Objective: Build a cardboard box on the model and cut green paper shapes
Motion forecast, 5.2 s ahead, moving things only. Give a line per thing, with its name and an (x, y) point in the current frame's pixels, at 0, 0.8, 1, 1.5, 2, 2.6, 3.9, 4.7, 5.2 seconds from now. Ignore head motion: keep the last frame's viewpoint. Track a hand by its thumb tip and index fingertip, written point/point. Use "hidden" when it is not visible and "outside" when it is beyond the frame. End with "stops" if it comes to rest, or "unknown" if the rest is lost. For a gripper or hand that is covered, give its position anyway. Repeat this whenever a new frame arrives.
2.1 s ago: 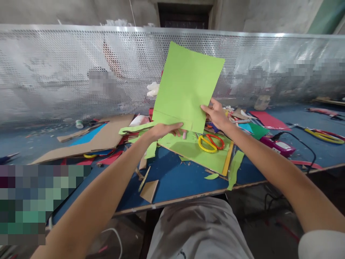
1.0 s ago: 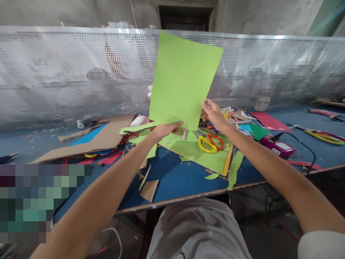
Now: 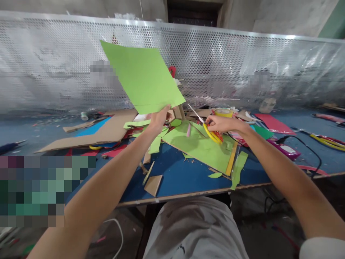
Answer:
large light green paper sheet: (146, 78) (143, 77) (145, 76) (147, 75) (148, 74) (148, 73) (148, 73) (149, 75) (165, 75)
scissors with yellow and orange handles: (208, 129) (198, 130) (199, 129) (200, 128) (200, 128) (199, 129) (199, 129) (198, 130) (205, 128)
left hand: (170, 106)/(173, 112) (173, 104)/(177, 111) (175, 104)/(178, 113) (176, 105)/(180, 115) (176, 105)/(180, 114) (176, 105)/(181, 113) (176, 105)/(181, 112) (174, 104)/(178, 113) (171, 106)/(169, 113)
right hand: (206, 132)/(205, 126) (189, 129)/(193, 132) (189, 126)/(193, 131) (189, 125)/(194, 129) (189, 124)/(196, 130) (191, 126)/(196, 131) (190, 124)/(196, 131) (188, 126)/(195, 131) (198, 127)/(202, 131)

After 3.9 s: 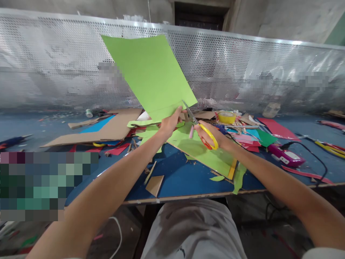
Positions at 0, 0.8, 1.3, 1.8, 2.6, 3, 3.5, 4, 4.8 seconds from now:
large light green paper sheet: (154, 74) (155, 76) (171, 76) (182, 89) (176, 101) stops
scissors with yellow and orange handles: (203, 132) (202, 132) (209, 131) (211, 132) (207, 132) (206, 132) stops
left hand: (180, 106)/(184, 113) (178, 105)/(182, 114) (175, 107)/(173, 114) (180, 109)/(176, 112) (181, 109)/(177, 102) (181, 109)/(177, 103) (181, 109)/(177, 103) (178, 106)/(175, 101) (181, 107)/(177, 106)
right hand: (193, 126)/(199, 133) (192, 128)/(199, 133) (202, 130)/(205, 133) (204, 130)/(208, 133) (200, 128)/(198, 135) (197, 128)/(202, 135) (195, 129)/(201, 135) stops

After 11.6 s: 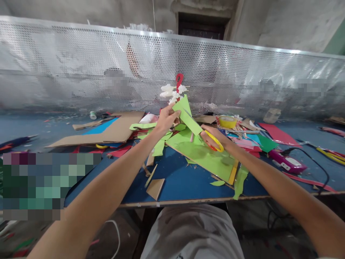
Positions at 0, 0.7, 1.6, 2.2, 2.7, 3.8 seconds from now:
large light green paper sheet: (185, 112) (186, 113) (186, 115) (187, 116) (187, 117) (186, 126)
scissors with yellow and orange handles: (209, 137) (208, 137) (208, 136) (207, 135) (207, 135) (217, 128)
left hand: (181, 112)/(182, 109) (183, 113)/(183, 107) (183, 110)/(183, 110) (185, 111)/(182, 106) (185, 112)/(183, 107) (172, 107)/(169, 107)
right hand: (197, 132)/(201, 136) (197, 132)/(202, 135) (197, 132)/(201, 136) (197, 131)/(203, 136) (196, 132)/(201, 136) (210, 125)/(207, 127)

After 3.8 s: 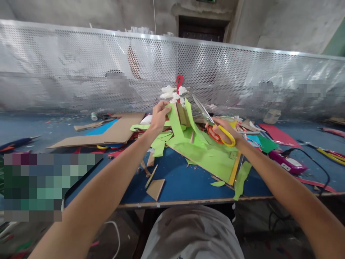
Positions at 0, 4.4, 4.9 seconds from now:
large light green paper sheet: (186, 127) (199, 151) (203, 152)
left hand: (172, 108)/(169, 108) (186, 128)/(184, 125) (188, 129)/(181, 127)

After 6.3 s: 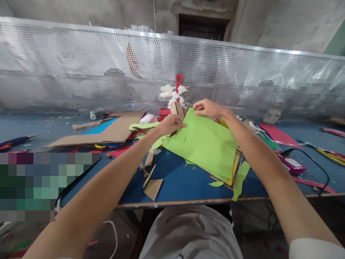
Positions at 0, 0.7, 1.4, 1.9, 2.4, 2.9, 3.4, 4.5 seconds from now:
large light green paper sheet: (204, 143) (204, 144) (205, 143) (206, 144) (205, 141) (204, 141) (195, 146) (190, 156)
left hand: (189, 127)/(180, 126) (189, 125)/(182, 124) (187, 129)/(185, 124) (186, 128)/(186, 124) (185, 126)/(189, 116) (183, 124)/(187, 120) (177, 123)/(181, 119) (181, 128)/(180, 127)
right hand: (193, 116)/(194, 115) (190, 114)/(189, 113) (193, 112)/(193, 110) (193, 114)/(192, 112) (198, 109)/(197, 107) (201, 111)/(200, 108) (201, 116)/(197, 113) (194, 122)/(191, 120)

